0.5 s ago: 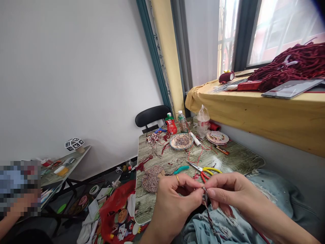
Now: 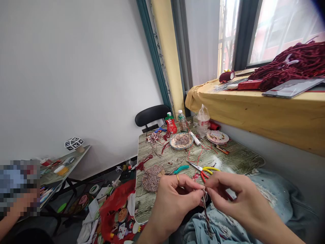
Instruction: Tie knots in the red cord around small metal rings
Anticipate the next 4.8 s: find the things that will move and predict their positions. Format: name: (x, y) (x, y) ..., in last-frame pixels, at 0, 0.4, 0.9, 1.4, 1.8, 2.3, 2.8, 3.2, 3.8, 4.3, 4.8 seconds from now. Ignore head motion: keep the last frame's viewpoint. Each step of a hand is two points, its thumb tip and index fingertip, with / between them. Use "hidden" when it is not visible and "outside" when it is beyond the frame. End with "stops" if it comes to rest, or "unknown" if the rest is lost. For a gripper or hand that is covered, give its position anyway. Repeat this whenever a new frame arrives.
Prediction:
multicolored cord with small metal ring: (205, 196) (200, 193) (195, 193) (192, 188) (196, 196) (198, 193) (200, 192) (202, 195) (202, 191) (200, 189) (201, 184)
left hand: (205, 194)/(206, 191) (199, 189)/(198, 189) (197, 190)/(195, 191) (192, 188)/(189, 188) (195, 192)/(197, 192) (197, 190)/(199, 190) (197, 189)/(200, 190) (197, 191)/(202, 191) (197, 191)/(201, 190) (197, 190)/(200, 189) (196, 186)/(202, 187)
right hand: (207, 189)/(209, 198) (200, 196)/(197, 193) (207, 182)/(196, 168) (229, 173)/(235, 179) (197, 197)/(200, 208) (201, 193)/(201, 199) (199, 189)/(205, 208) (201, 201)/(207, 203) (205, 190)/(204, 196) (210, 187)/(202, 190) (205, 189)/(209, 199)

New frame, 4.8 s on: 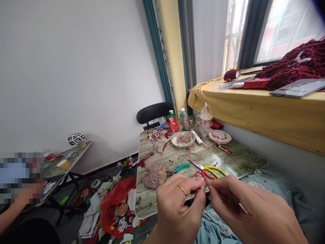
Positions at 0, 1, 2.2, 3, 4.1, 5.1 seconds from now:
multicolored cord with small metal ring: (206, 183) (208, 191) (204, 193) (204, 184) (207, 190) (209, 194)
left hand: (201, 185)/(207, 186) (205, 188)/(208, 188) (203, 192)/(202, 191) (199, 185)/(205, 188) (202, 188)/(209, 188) (208, 189)/(210, 186)
right hand: (210, 188)/(214, 198) (207, 182)/(201, 185) (218, 174)/(214, 172) (215, 183)/(211, 191) (206, 186)/(205, 195) (203, 190)/(209, 196)

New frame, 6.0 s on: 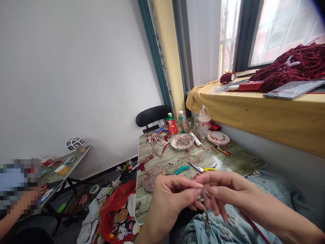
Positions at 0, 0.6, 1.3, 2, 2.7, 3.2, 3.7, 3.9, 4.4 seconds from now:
multicolored cord with small metal ring: (204, 194) (208, 199) (194, 177) (197, 175) (202, 167) (200, 169) (201, 171) (201, 171) (199, 178)
left hand: (203, 191)/(204, 189) (202, 192)/(200, 172) (187, 176)/(187, 165) (169, 159)/(182, 158) (185, 164)/(188, 159) (201, 172)/(202, 154) (204, 169)/(207, 166) (200, 165)/(201, 163) (198, 174)/(200, 173)
right hand: (208, 190)/(194, 188) (208, 184)/(215, 197) (197, 177)/(195, 180) (199, 172)/(199, 181) (206, 163)/(205, 170) (201, 171)/(198, 176) (202, 174)/(200, 176) (206, 174)/(201, 169) (199, 178)/(194, 181)

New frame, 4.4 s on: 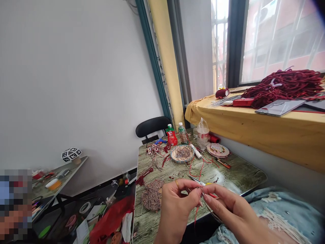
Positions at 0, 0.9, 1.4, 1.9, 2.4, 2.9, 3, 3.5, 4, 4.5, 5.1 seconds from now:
multicolored cord with small metal ring: (202, 193) (202, 205) (197, 205) (204, 212) (199, 208) (203, 206) (205, 208) (199, 192) (206, 201) (206, 203) (208, 207)
left hand: (201, 189)/(203, 189) (200, 202)/(200, 202) (198, 203)/(198, 202) (205, 209)/(203, 207) (196, 204)/(195, 202) (203, 205)/(204, 203) (205, 206)/(206, 200) (197, 194)/(197, 190) (204, 198)/(210, 197) (205, 195)/(206, 198) (207, 205)/(205, 204)
right hand: (202, 193)/(197, 197) (199, 201)/(199, 211) (195, 204)/(199, 208) (216, 206)/(218, 211) (212, 197)/(212, 199) (203, 206)/(207, 219) (205, 201)/(215, 217) (202, 195)/(200, 196) (208, 202)/(206, 210) (204, 201)/(196, 195) (207, 198)/(203, 201)

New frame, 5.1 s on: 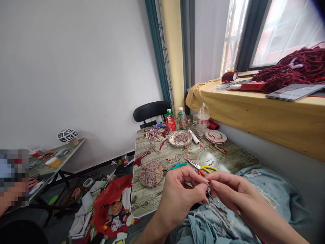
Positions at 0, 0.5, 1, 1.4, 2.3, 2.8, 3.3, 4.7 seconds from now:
multicolored cord with small metal ring: (208, 188) (206, 188) (207, 191) (209, 191) (210, 190) (205, 180) (207, 179) (211, 188)
left hand: (207, 186)/(205, 185) (207, 185)/(205, 185) (209, 186)/(205, 186) (210, 186)/(205, 187) (211, 188)/(207, 188) (201, 176)/(205, 177) (207, 179)/(208, 175) (210, 185)/(209, 184)
right hand: (208, 179)/(202, 182) (205, 185)/(206, 188) (209, 180)/(206, 176) (223, 171)/(220, 170) (212, 182)/(218, 198) (209, 182)/(204, 178) (205, 182)/(209, 192) (211, 185)/(211, 196)

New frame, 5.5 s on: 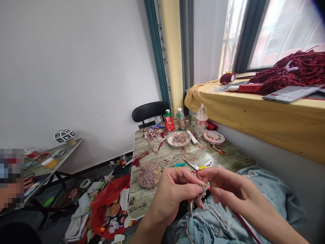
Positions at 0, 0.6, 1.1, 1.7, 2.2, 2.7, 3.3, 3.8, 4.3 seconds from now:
multicolored cord with small metal ring: (205, 189) (201, 190) (197, 185) (204, 186) (197, 179) (203, 183) (205, 187) (206, 190) (205, 190)
left hand: (205, 190)/(202, 189) (201, 187)/(199, 187) (197, 184)/(194, 185) (202, 186)/(200, 187) (190, 181)/(196, 178) (200, 184)/(205, 178) (202, 186)/(208, 185) (206, 185)/(211, 183) (205, 186)/(209, 183)
right hand: (206, 186)/(201, 183) (213, 179)/(203, 169) unknown

